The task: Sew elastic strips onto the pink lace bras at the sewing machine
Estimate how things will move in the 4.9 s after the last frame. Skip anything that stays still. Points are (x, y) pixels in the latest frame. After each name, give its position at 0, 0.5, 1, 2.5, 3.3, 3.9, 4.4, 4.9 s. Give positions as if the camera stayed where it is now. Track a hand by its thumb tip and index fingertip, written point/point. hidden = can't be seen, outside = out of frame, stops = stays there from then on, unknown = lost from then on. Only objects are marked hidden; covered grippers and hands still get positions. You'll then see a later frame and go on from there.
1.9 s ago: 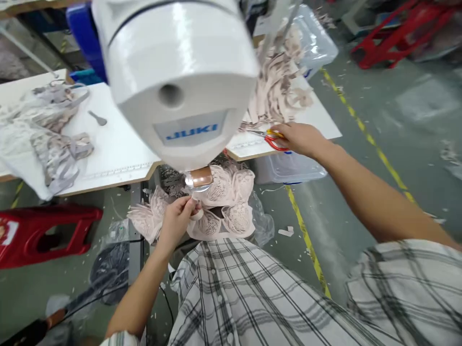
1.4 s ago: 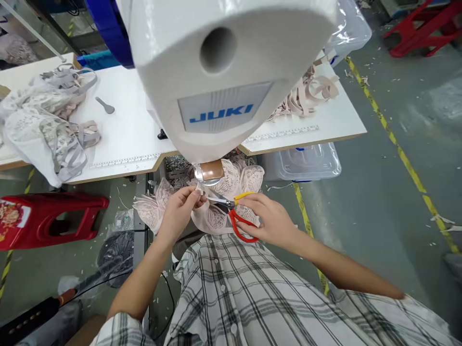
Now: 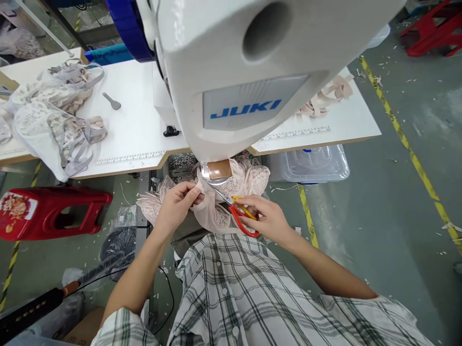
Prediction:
red and yellow scissors: (238, 210) (285, 128) (298, 127) stops
pink lace bra: (219, 214) (236, 213) (244, 215) (239, 178) (250, 179) (254, 182) (251, 181) (243, 192)
left hand: (200, 188)/(202, 194) (199, 188)/(204, 185) (240, 195)/(234, 206) (215, 171)/(213, 166) (216, 175)/(216, 168) (213, 173)/(212, 167) (208, 172)/(210, 165) (208, 179)/(209, 175)
right hand: (242, 215)/(234, 204) (290, 136)/(289, 130) (251, 204)/(230, 195) (224, 141)/(223, 138) (229, 139)/(227, 138) (234, 142)/(230, 141) (235, 144)/(232, 141) (246, 161)/(240, 170)

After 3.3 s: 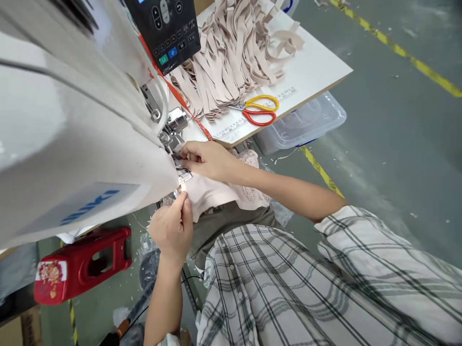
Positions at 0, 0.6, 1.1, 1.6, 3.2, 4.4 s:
pink lace bra: (220, 192) (225, 193) (221, 194) (215, 210) (225, 221) (222, 231)
left hand: (185, 202)/(185, 193) (181, 202)/(180, 194) (176, 203)/(176, 194) (178, 210)/(179, 203) unknown
right hand: (182, 163)/(182, 161) (187, 165)/(186, 164) (190, 167)/(188, 163) (202, 182)/(207, 188) (296, 202)/(292, 206) (234, 203)/(232, 201)

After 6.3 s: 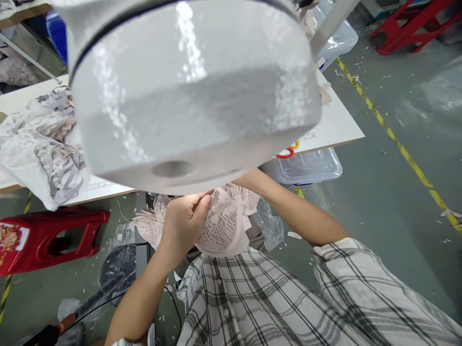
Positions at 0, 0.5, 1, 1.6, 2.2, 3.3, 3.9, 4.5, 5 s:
pink lace bra: (222, 221) (225, 219) (229, 218) (233, 214) (231, 213) (230, 208) stops
left hand: (208, 197)/(213, 191) (210, 195)/(214, 192) (209, 197)/(213, 190) (204, 201)/(209, 194) (199, 203)/(204, 197) (223, 211)/(218, 189) (222, 206)/(217, 186) (222, 208)/(218, 187) (207, 204)/(195, 186)

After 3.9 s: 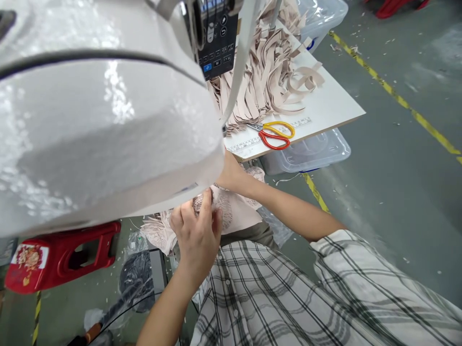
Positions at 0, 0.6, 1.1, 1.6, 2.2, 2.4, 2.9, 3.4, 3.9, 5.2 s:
pink lace bra: (227, 209) (230, 210) (226, 210) (220, 213) (216, 215) (229, 220) (257, 234) (252, 246) (234, 238) (207, 237)
left hand: (217, 210)/(208, 190) (217, 213)/(209, 192) (200, 210)/(186, 193) (181, 199)/(186, 197) (173, 201)/(178, 198) (188, 212)/(188, 208) (212, 216)/(223, 216) (210, 233)/(223, 238) (201, 296)/(200, 310) (29, 236)/(32, 241)
right hand: (201, 165)/(198, 164) (201, 164)/(197, 163) (213, 172)/(213, 170) (210, 192)/(215, 184) (205, 197)/(213, 183) (214, 202)/(217, 190) (249, 223)/(235, 220) (241, 232)/(237, 228) (253, 242)/(252, 251) (256, 216)/(254, 211)

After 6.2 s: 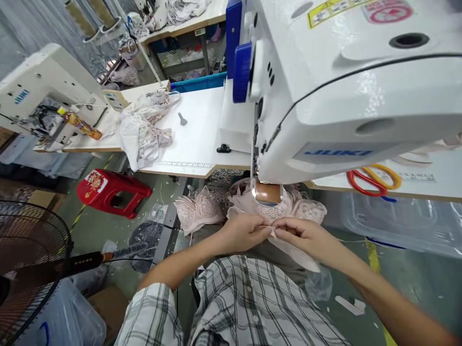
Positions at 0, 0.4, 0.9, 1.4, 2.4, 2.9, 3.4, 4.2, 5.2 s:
pink lace bra: (263, 219) (282, 224) (285, 221) (256, 220) (262, 207) (267, 216) (268, 219) (280, 217) (286, 217)
left hand: (274, 231)/(264, 238) (276, 228)/(267, 235) (273, 230)/(267, 223) (263, 220)/(263, 219) (227, 197)/(219, 193) (273, 221)/(274, 221) (279, 230)/(277, 233) (291, 227)/(291, 228) (301, 220)/(294, 221)
right hand: (275, 226)/(271, 231) (280, 228)/(275, 231) (290, 216)/(287, 219) (267, 225)/(264, 226) (347, 217)/(343, 213) (280, 224)/(273, 221) (282, 231)/(279, 231) (296, 228)/(295, 221) (299, 223)/(293, 223)

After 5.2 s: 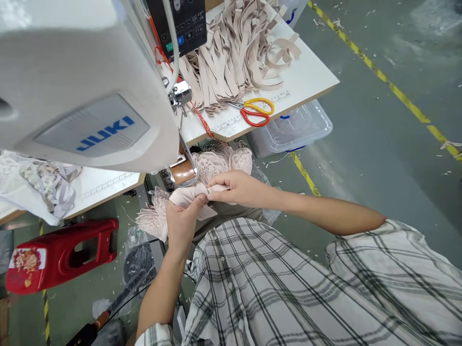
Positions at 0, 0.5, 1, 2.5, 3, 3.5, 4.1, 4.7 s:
pink lace bra: (199, 196) (189, 209) (186, 185) (181, 186) (184, 184) (188, 179) (191, 176) (191, 184)
left hand: (207, 193)/(206, 195) (130, 245)/(141, 192) (187, 199)/(185, 179) (190, 195)/(182, 173) (190, 187)/(177, 169) (192, 187)/(178, 168) (194, 189)/(180, 167) (217, 204)/(187, 182)
right hand: (209, 196)/(208, 197) (194, 196)/(190, 197) (189, 171)/(202, 172) (174, 148)/(168, 133) unknown

